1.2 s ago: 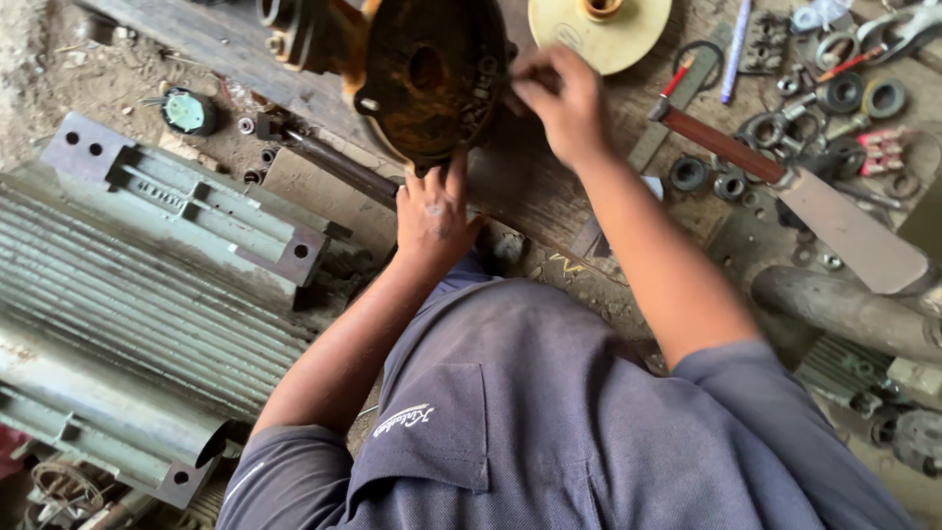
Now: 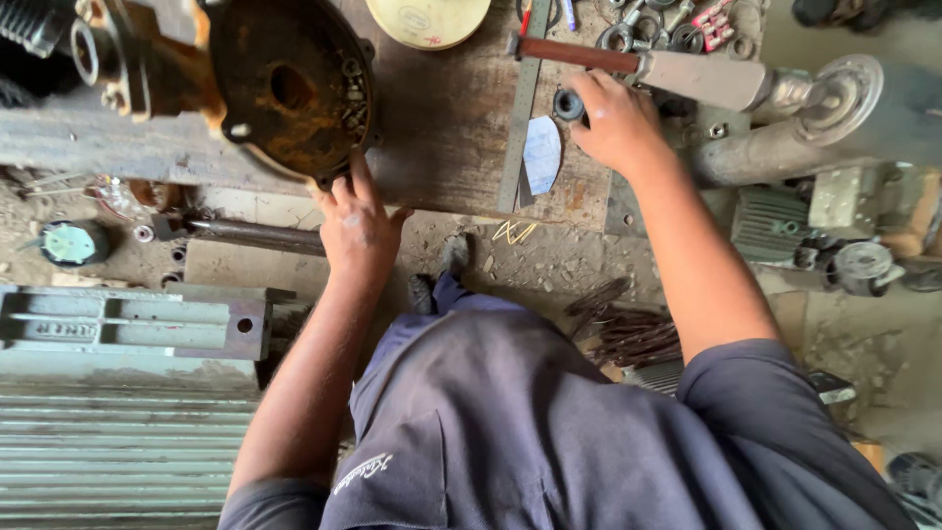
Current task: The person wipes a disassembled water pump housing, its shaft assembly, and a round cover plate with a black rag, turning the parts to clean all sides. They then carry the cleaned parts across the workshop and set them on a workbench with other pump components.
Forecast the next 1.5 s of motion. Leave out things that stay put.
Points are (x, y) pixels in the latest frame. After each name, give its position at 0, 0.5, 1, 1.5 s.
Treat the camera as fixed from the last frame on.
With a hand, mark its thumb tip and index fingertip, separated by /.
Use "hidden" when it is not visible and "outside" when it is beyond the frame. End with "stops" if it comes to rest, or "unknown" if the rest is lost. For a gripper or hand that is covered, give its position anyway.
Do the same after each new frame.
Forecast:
small black ring seal: (568, 105) (588, 134) (588, 134) hidden
left hand: (412, 217)/(349, 147) (415, 208)/(356, 140) (679, 330)/(676, 284) (653, 303)/(611, 285)
right hand: (575, 121)/(573, 75) (619, 121)/(628, 111) (716, 293)/(722, 292) (866, 208)/(873, 207)

